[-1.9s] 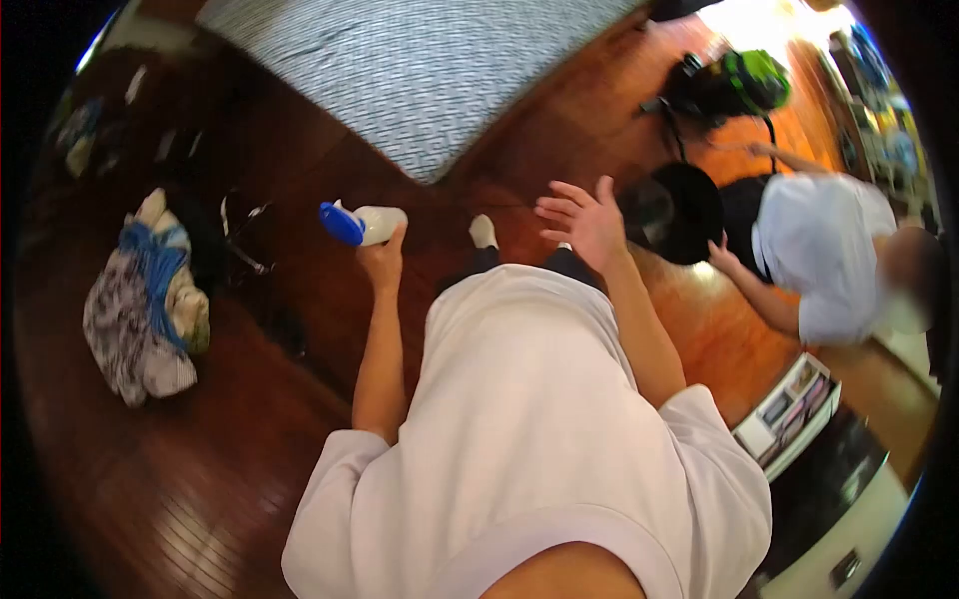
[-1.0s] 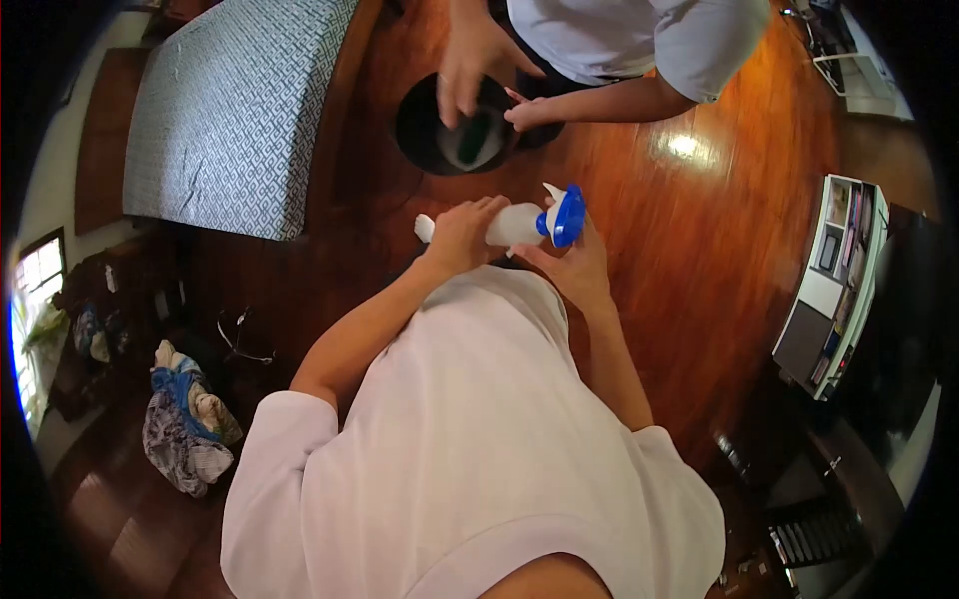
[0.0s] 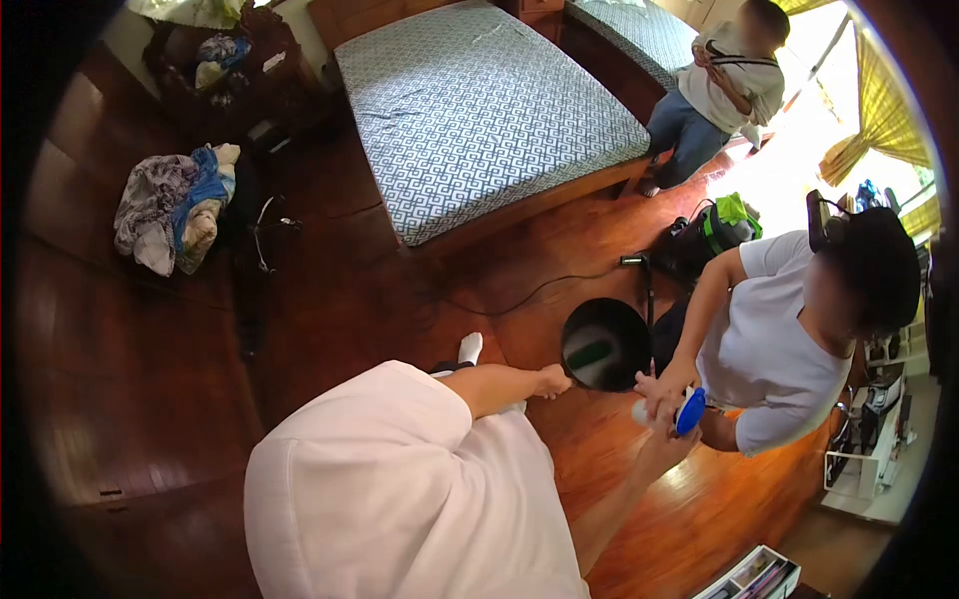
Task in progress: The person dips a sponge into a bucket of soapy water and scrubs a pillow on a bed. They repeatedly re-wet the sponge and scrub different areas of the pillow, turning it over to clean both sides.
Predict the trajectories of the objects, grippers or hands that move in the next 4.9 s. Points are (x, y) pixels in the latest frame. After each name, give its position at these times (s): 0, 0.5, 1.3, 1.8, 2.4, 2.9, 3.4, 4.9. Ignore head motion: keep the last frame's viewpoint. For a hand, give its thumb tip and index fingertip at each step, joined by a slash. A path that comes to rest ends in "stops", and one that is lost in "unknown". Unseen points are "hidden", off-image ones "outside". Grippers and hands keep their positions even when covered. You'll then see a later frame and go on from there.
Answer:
white spray bottle with blue nozzle: (665, 410) (616, 149) (616, 149) (616, 149) (616, 149) hidden hidden hidden
black bucket: (605, 344) (596, 318) (531, 275) (405, 238) (345, 208) (316, 194) (276, 169) (296, 113)
green sponge: (589, 355) (583, 322) (516, 288) (398, 247) (364, 215) (326, 201) (274, 172) (300, 114)
left hand: (573, 381)/(563, 381) (563, 319)/(547, 322) (491, 296)/(496, 304) (384, 273)/(389, 279) (332, 252)/(334, 263) (294, 225)/(292, 232) (253, 188)/(250, 190) (287, 108)/(291, 105)
right hand: (673, 404)/(687, 403) (683, 370)/(695, 369) (550, 338)/(556, 340) (485, 248)/(497, 248) (376, 185)/(388, 182) (344, 171)/(352, 173) (300, 150)/(305, 150) (313, 127)/(313, 132)

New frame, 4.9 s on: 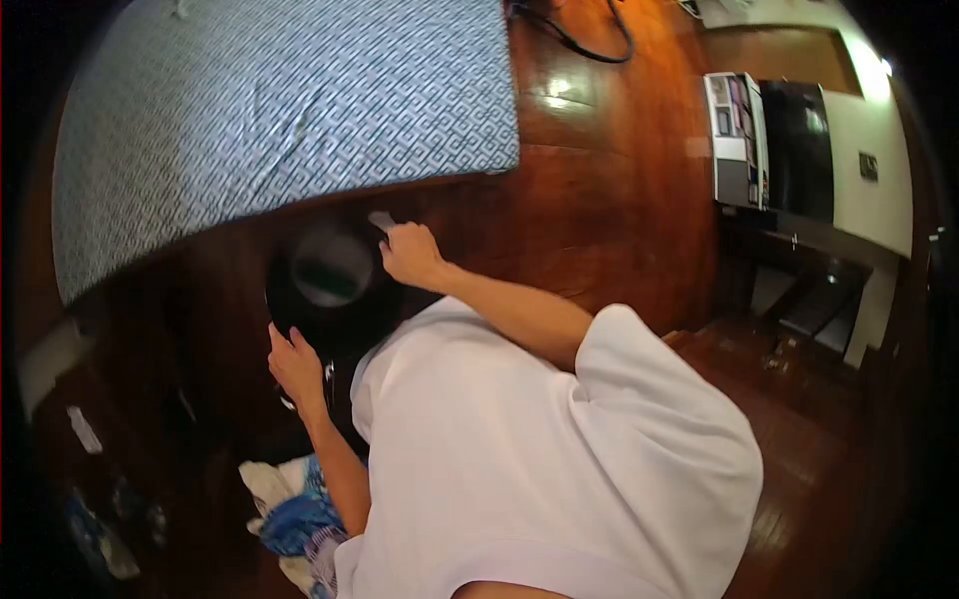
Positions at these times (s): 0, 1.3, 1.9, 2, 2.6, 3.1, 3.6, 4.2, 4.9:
black bucket: (333, 285) (611, 231) (659, 203) (660, 201) (662, 193) (671, 201) (646, 202) (635, 197) (634, 198)
green sponge: (327, 279) (608, 227) (666, 200) (667, 200) (668, 207) (658, 213) (647, 219) (636, 207) (628, 209)
left hand: (290, 323)/(268, 318) (589, 202)/(591, 186) (636, 179)/(631, 168) (628, 177)/(628, 164) (636, 196)/(630, 196) (646, 202)/(641, 200) (620, 212)/(618, 216) (612, 212)/(607, 214) (621, 211)/(620, 218)
right hand: (384, 242)/(391, 242) (633, 252)/(629, 257) (686, 228)/(685, 231) (690, 220)/(689, 221) (692, 200)/(690, 200) (697, 212)/(695, 210) (671, 209)/(667, 207) (660, 214)/(654, 215) (648, 212)/(641, 211)

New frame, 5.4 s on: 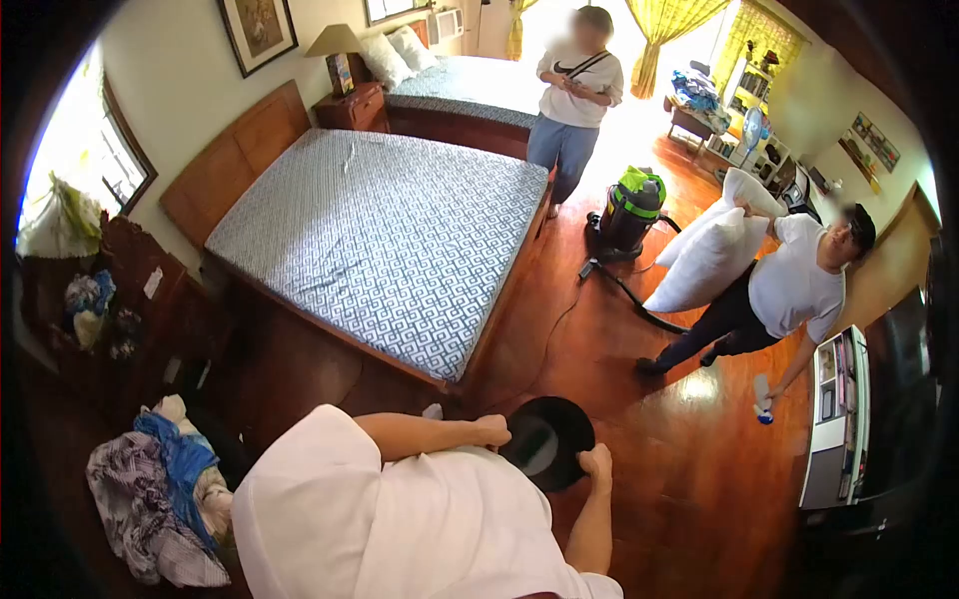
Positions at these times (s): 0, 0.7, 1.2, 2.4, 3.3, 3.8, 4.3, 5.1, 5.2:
black bucket: (547, 443) (511, 449) (421, 429) (263, 395) (252, 348) (272, 345) (280, 352) (273, 337) (273, 337)
green sponge: (517, 449) (507, 452) (427, 441) hidden hidden (287, 351) hidden hidden hidden
white pillow: (707, 261) (707, 261) (707, 261) (357, 273) (364, 270) (413, 304) (386, 281) (358, 245) (355, 231)
left hand: (501, 436)/(496, 443) (462, 448)/(460, 456) (388, 447)/(393, 451) (265, 419)/(268, 415) (259, 366)/(259, 365) (281, 360)/(282, 358) (291, 356)/(292, 357) (284, 325)/(286, 327) (300, 294)/(305, 299)
right hand: (583, 451)/(590, 452) (552, 448)/(560, 448) (503, 460)/(511, 470) (387, 302)/(435, 295) (394, 282)/(416, 284) (411, 289)/(427, 286) (396, 284)/(408, 284) stops

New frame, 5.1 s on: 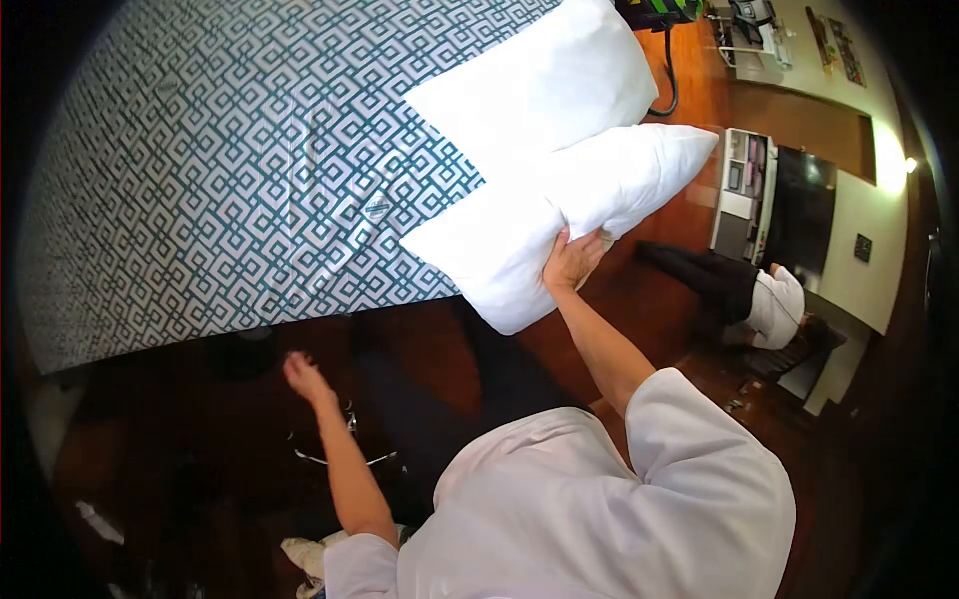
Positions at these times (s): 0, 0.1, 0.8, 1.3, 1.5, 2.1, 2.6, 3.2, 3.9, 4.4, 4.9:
black bucket: (249, 356) (249, 356) (249, 356) (249, 356) (249, 356) (249, 356) (249, 356) (249, 356) (249, 356) (249, 356) (264, 332)
green sponge: hidden hidden hidden hidden hidden hidden (252, 322) (252, 322) (253, 297) (263, 304) (274, 310)
white pillow: (557, 214) (573, 213) (580, 189) (565, 185) (489, 157) (278, 326) stops
white pillow: (539, 85) (539, 85) (514, 50) outside outside outside outside outside hidden hidden hidden
left hand: (297, 350)/(296, 343) (347, 318)/(349, 308) (542, 72)/(504, 73) outside/(244, 18) (376, 191)/(347, 157) (381, 376)/(376, 376) (264, 403)/(270, 400) (316, 335)/(315, 330) (303, 346)/(296, 339) (300, 347)/(302, 349) (275, 353)/(272, 350)
right hand: (563, 224)/(600, 222) (569, 228)/(603, 219) (668, 218)/(650, 211) (698, 204)/(669, 193) (582, 192)/(569, 203) (568, 248)/(564, 256) (384, 367)/(386, 366) (252, 344)/(251, 336) (254, 298)/(249, 294) (260, 302)/(257, 296) (275, 309)/(272, 302)

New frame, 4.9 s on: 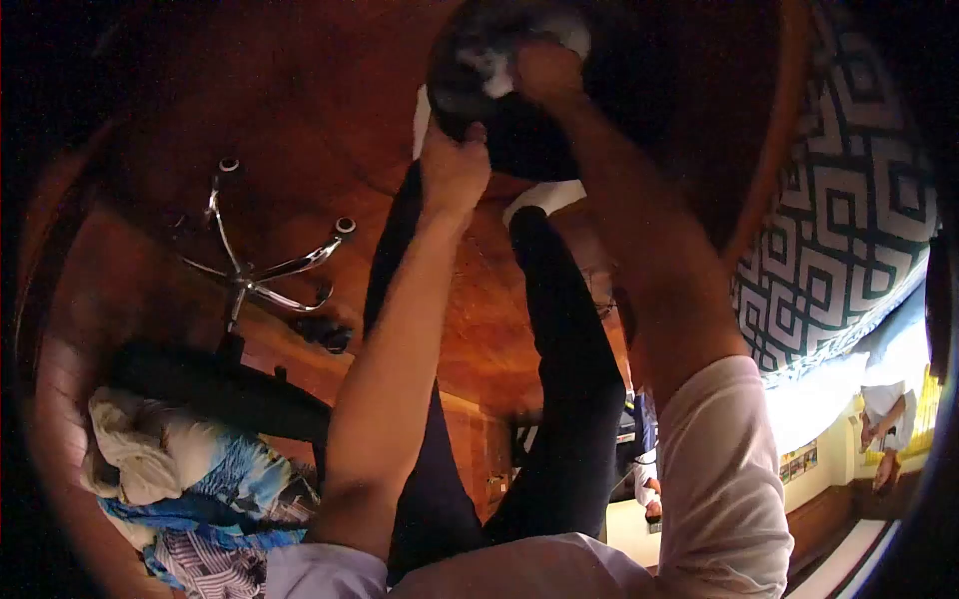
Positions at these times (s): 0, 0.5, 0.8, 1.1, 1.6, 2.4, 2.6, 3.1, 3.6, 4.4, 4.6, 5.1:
green sponge: (518, 63) (517, 56) (518, 56) (527, 38) (516, 53) (525, 38) (528, 40) (512, 48) (528, 40) (545, 38) (531, 44) (542, 37)
left hand: (477, 124)/(467, 105) (474, 127)/(461, 104) (500, 135)/(485, 117) (493, 133)/(485, 115) (502, 138)/(478, 113) (485, 138)/(479, 119) (492, 139)/(484, 119) (486, 140)/(480, 123) stops
right hand: (519, 64)/(530, 55) (522, 70)/(530, 63) (528, 65)/(537, 59) (530, 57)/(537, 47) (519, 68)/(526, 57) (530, 58)/(536, 54) (529, 56)/(537, 56) (518, 68)/(530, 61) (531, 52)/(546, 47) stops

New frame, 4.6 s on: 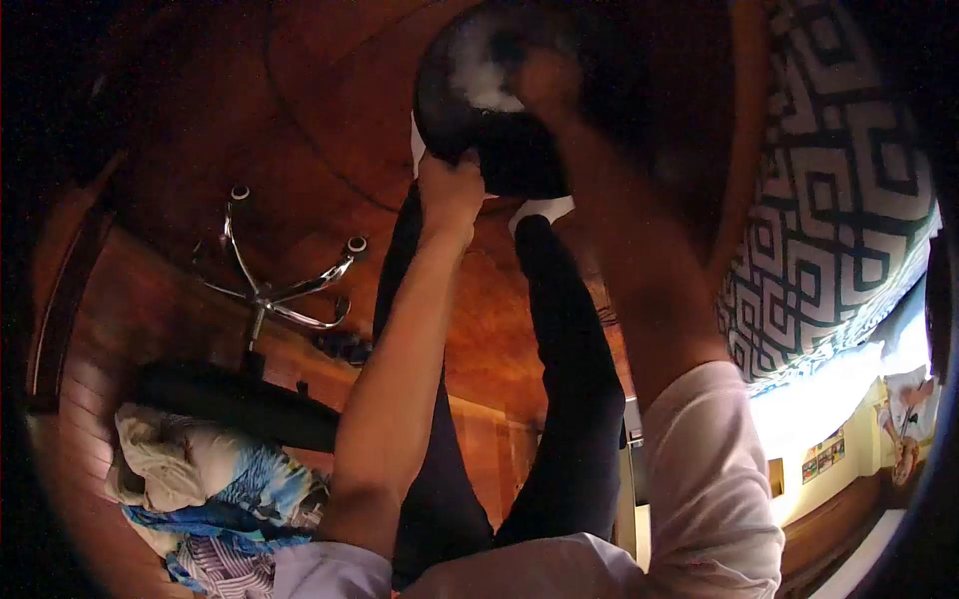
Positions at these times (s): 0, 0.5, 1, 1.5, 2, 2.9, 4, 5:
black bucket: (520, 97) (519, 97) (520, 99) (521, 95) (517, 97) (520, 98) (520, 99) (538, 193)
green sponge: (514, 55) (524, 46) (505, 59) (509, 51) (516, 46) (504, 56) (489, 59) (466, 180)
left hand: (476, 151)/(472, 139) (472, 149)/(466, 138) (474, 151)/(471, 138) (472, 152)/(464, 134) (469, 152)/(462, 136) (469, 154)/(465, 137) (472, 151)/(466, 133) (463, 271)/(445, 248)
right hand: (515, 66)/(526, 58) (520, 66)/(531, 63) (511, 74)/(521, 70) (516, 62)/(524, 56) (512, 66)/(524, 60) (502, 77)/(515, 69) (498, 74)/(511, 64) (489, 210)/(491, 176)

